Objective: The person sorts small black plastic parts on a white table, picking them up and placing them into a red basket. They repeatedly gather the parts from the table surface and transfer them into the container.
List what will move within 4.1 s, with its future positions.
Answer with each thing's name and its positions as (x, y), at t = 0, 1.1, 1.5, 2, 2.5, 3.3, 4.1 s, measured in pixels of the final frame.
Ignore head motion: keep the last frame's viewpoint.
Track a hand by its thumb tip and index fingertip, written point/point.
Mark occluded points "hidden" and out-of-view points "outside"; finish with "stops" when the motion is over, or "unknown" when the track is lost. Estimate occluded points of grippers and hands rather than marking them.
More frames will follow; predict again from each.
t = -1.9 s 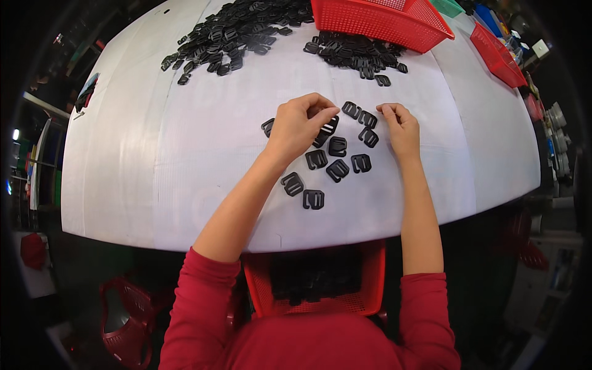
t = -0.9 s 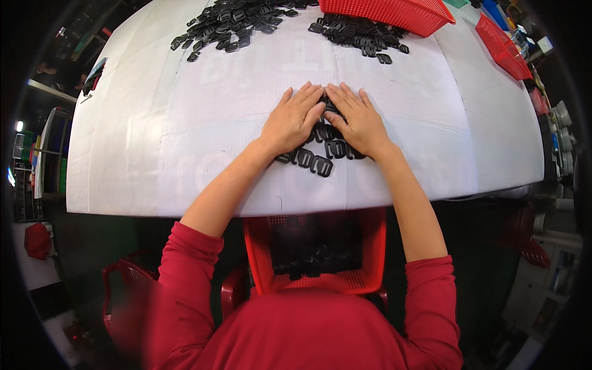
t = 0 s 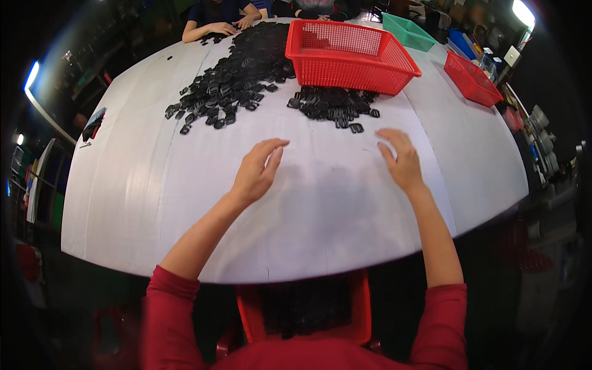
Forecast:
large red perforated basket: (350, 57) (355, 83) (366, 84) (365, 70) (356, 77) (364, 74) (364, 74)
pile of black plastic buckles: (333, 105) (344, 150) (345, 174) (343, 176) (343, 176) (343, 176) (326, 165)
left hand: (279, 151)/(285, 144) (298, 155)/(306, 148) (294, 184)/(304, 173) (295, 184)/(306, 171) (260, 152)/(267, 138) (205, 86)/(211, 85) (289, 143)/(295, 133)
right hand: (380, 146)/(380, 131) (380, 125)/(398, 118) (398, 121)/(415, 117) (388, 93)/(399, 86) (380, 84)/(385, 66) (434, 141)/(430, 140) (363, 171)/(366, 159)

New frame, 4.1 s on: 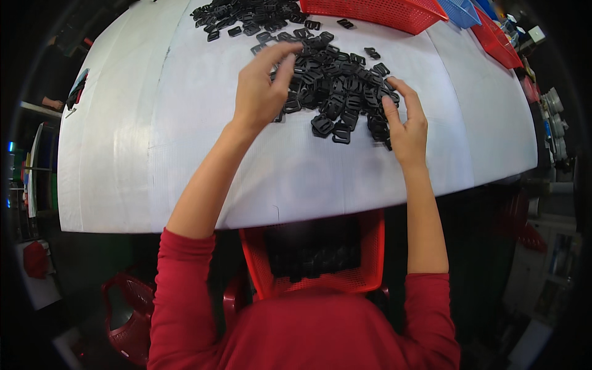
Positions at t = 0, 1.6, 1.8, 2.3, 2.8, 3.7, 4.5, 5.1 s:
black plastic buckle: hidden (366, 141) (363, 145) (363, 165) stops
black plastic buckle: hidden hidden (328, 115) (324, 128) (312, 131) stops
left hand: (296, 60)/(302, 49) (319, 126)/(332, 107) (314, 157)/(327, 136) (317, 144)/(330, 122) (327, 166)/(339, 149) (284, 150)/(289, 126) (297, 193)/(287, 142) (306, 188)/(305, 158)
right hand: (383, 96)/(386, 84) (366, 157)/(370, 141) (364, 160)/(367, 149) (373, 138)/(378, 123) (390, 146)/(394, 135) (396, 144)/(403, 127) (351, 168)/(363, 136) (372, 153)/(373, 132)

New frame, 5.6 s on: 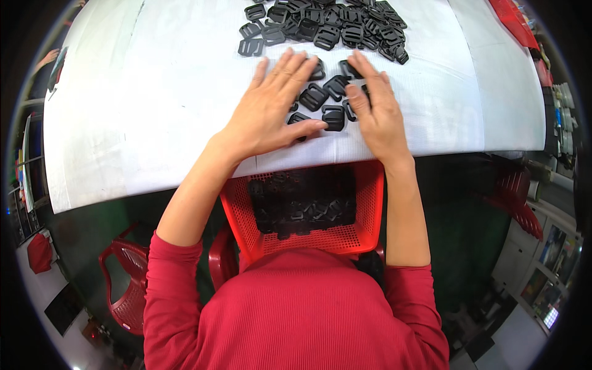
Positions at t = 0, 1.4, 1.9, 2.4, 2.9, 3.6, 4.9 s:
black plastic buckle: hidden hidden hidden hidden (234, 36) (210, 43) (210, 43)
left hand: (319, 125)/(315, 61) (264, 89)/(272, 67) (263, 72)/(264, 49) (243, 73)/(245, 55) (230, 33)/(233, 24) (264, 66)/(268, 50) (291, 23)/(292, 16)
right hand: (346, 88)/(357, 56) (321, 83)/(318, 62) (295, 65)/(290, 45) (277, 67)/(271, 60) (280, 45)/(276, 38) (324, 93)/(323, 75) (318, 49)/(313, 38)

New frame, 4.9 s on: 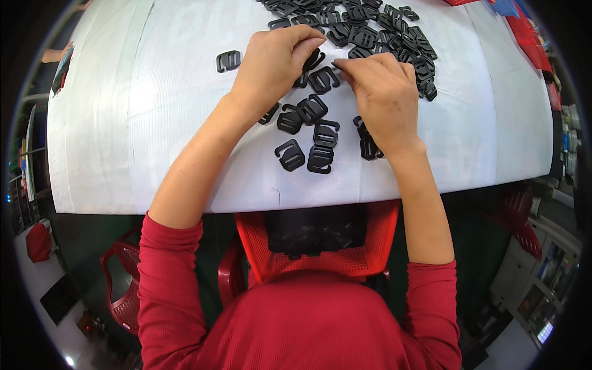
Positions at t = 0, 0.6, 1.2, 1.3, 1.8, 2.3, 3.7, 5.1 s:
black plastic buckle: hidden hidden (370, 147) (370, 145) (386, 160) (391, 158) (391, 158) hidden
black plastic buckle: hidden hidden (391, 114) (391, 114) (391, 114) (393, 111) (418, 147) hidden
bunch of black plastic buckles: hidden hidden hidden hidden hidden (317, 117) (317, 117) (338, 167)
left hand: (318, 45)/(319, 36) (284, 132)/(288, 108) (307, 119)/(312, 96) (313, 107)/(318, 86) (329, 108)/(327, 94) (315, 136)/(319, 117) (268, 148)/(280, 140) (327, 207)/(340, 167)
right hand: (346, 78)/(341, 65) (335, 142)/(334, 123) (375, 150)/(379, 137) (378, 147)/(383, 133) (386, 154)/(390, 144) (385, 115)/(396, 102) (420, 126)/(423, 116) (342, 219)/(345, 190)

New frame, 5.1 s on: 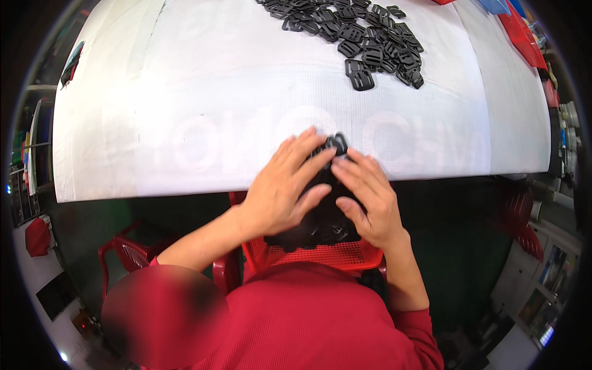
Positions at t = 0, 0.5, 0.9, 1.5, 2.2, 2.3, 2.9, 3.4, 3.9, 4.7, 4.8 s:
black plastic buckle: hidden hidden (370, 133) (370, 148) stops
black plastic buckle: hidden hidden (343, 120) (332, 132) (326, 152) stops
left hand: (319, 188)/(332, 148) (360, 97)/(377, 71) (298, 151)/(311, 131) (331, 144)/(340, 121) (321, 92)/(334, 77) (312, 78)/(334, 61) (307, 52)/(317, 42) (370, 100)/(379, 79) (327, 104)/(338, 84) (330, 71)/(345, 49) (324, 73)/(335, 52)
right hand: (334, 200)/(336, 170) (402, 54)/(406, 39) (378, 112)/(377, 96) (379, 144)/(379, 135) (369, 91)/(364, 77) (376, 79)/(369, 66) (412, 104)/(413, 88) (400, 100)/(400, 85) (412, 84)/(415, 65) (360, 77)/(367, 54) (359, 74)/(364, 52)

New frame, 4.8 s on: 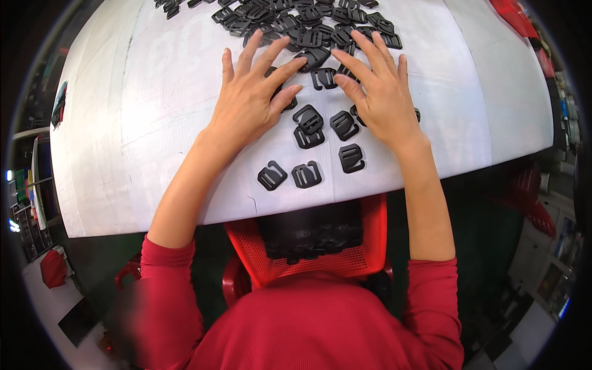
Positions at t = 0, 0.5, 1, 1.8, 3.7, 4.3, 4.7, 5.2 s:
black plastic buckle: hidden hidden hidden hidden (338, 165) (353, 150) (358, 145) hidden
black plastic buckle: hidden hidden hidden hidden (307, 156) (307, 156) (322, 170) (330, 167)
left hand: (296, 85)/(305, 60) (280, 93)/(282, 70) (263, 128)/(275, 98) (253, 73)/(282, 61) (261, 166)/(264, 145) (288, 178)/(288, 158) (264, 162)/(263, 147) (237, 136)/(233, 117)
right hand: (334, 81)/(336, 54) (329, 90)/(326, 66) (310, 154)/(307, 124) (370, 87)/(359, 67) (346, 107)/(334, 88) (352, 162)/(353, 143) (324, 177)/(324, 159) (278, 113)/(274, 98)

